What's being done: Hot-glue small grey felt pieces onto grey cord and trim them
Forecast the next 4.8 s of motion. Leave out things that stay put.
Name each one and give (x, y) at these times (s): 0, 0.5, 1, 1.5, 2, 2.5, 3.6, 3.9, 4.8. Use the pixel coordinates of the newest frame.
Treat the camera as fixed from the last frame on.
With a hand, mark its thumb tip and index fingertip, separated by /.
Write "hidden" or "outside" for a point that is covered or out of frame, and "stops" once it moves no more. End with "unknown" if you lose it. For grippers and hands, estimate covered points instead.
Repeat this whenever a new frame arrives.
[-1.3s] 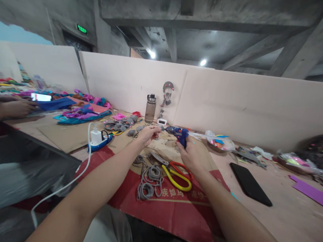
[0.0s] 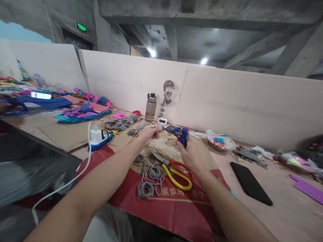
blue hot glue gun: (180, 132) (185, 135) (183, 143) (182, 146) (181, 139) stops
small grey felt piece: (163, 128) (162, 128) (166, 130) (169, 131) (173, 137) (175, 140) (172, 135) (170, 133) (166, 132)
left hand: (163, 128)/(161, 130) (162, 129)/(159, 128) (166, 131)/(163, 128) (169, 132)/(167, 130) (172, 136)/(172, 135) (175, 137)/(174, 139) (172, 134)/(169, 136) (170, 133)/(167, 134) (167, 132)/(164, 132)
right hand: (179, 141)/(180, 135) (184, 142)/(184, 144) (184, 145)/(185, 147) (186, 144)/(185, 147) (176, 143)/(175, 135) (178, 140)/(177, 142) (182, 139)/(179, 140) (180, 138)/(179, 142) (181, 141)/(182, 140)

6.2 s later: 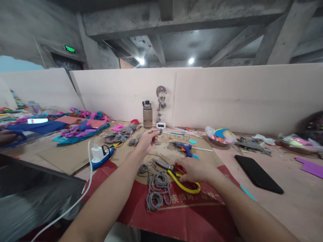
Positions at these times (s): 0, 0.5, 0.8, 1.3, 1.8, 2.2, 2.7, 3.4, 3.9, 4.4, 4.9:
scissors with yellow and red handles: (175, 173) (175, 154) (175, 143) (176, 147) (176, 147) (176, 147) (180, 146) (177, 148) (177, 149) (179, 149) (181, 148)
small grey felt piece: (160, 132) (154, 127) (158, 131) (160, 134) (161, 135) (162, 136) (164, 135) (159, 131) (157, 132) (159, 132) (160, 133)
left hand: (161, 132)/(159, 132) (154, 128)/(151, 128) (157, 131)/(154, 132) (162, 134)/(158, 134) (163, 136)/(161, 135) (163, 136)/(160, 136) (164, 135)/(160, 135) (161, 134)/(160, 133) (159, 132)/(158, 131) stops
right hand: (183, 180)/(178, 170) (178, 159)/(170, 151) (179, 153)/(174, 137) (173, 154)/(175, 141) (172, 151)/(174, 140) (174, 150)/(174, 140) (174, 147)/(175, 143) (173, 154)/(173, 143) (175, 152)/(174, 145) (176, 151)/(174, 147) (177, 151)/(180, 157)

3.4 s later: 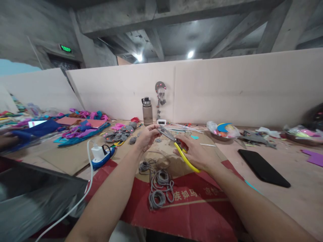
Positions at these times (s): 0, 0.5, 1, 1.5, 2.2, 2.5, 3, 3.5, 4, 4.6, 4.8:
right hand: (175, 151)/(174, 139) (176, 149)/(175, 142) (177, 148)/(175, 144) (178, 148)/(181, 154) (179, 149)/(177, 152) (179, 149)/(179, 154) (176, 150)/(176, 150) (176, 150)/(180, 153) (179, 150)/(179, 152) (178, 149)/(177, 144) (182, 148)/(178, 141)

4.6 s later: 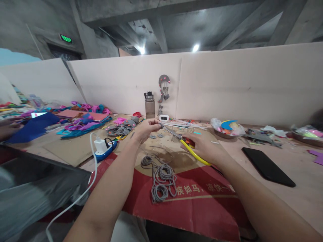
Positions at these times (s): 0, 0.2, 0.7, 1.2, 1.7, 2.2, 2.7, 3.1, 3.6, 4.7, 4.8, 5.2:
right hand: (182, 145)/(181, 140) (185, 143)/(181, 136) (187, 142)/(182, 136) (187, 142)/(183, 135) (186, 142)/(183, 136) (187, 142)/(183, 136) (188, 142)/(182, 136) (187, 142)/(183, 140) (187, 142)/(181, 137) (187, 142)/(182, 140) (185, 140)/(182, 137) (184, 142)/(181, 133)

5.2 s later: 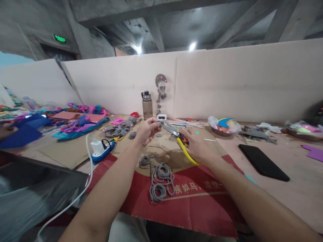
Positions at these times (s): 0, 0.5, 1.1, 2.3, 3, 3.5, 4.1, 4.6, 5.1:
small grey felt piece: (160, 125) (164, 128) (164, 127) (164, 126) (165, 129) stops
left hand: (161, 124)/(157, 124) (168, 130)/(166, 127) (167, 130)/(164, 128) (164, 125)/(162, 124) (166, 133)/(170, 129) (167, 133)/(171, 131) (167, 133)/(170, 130) (168, 132)/(168, 132) (167, 128)/(166, 128)

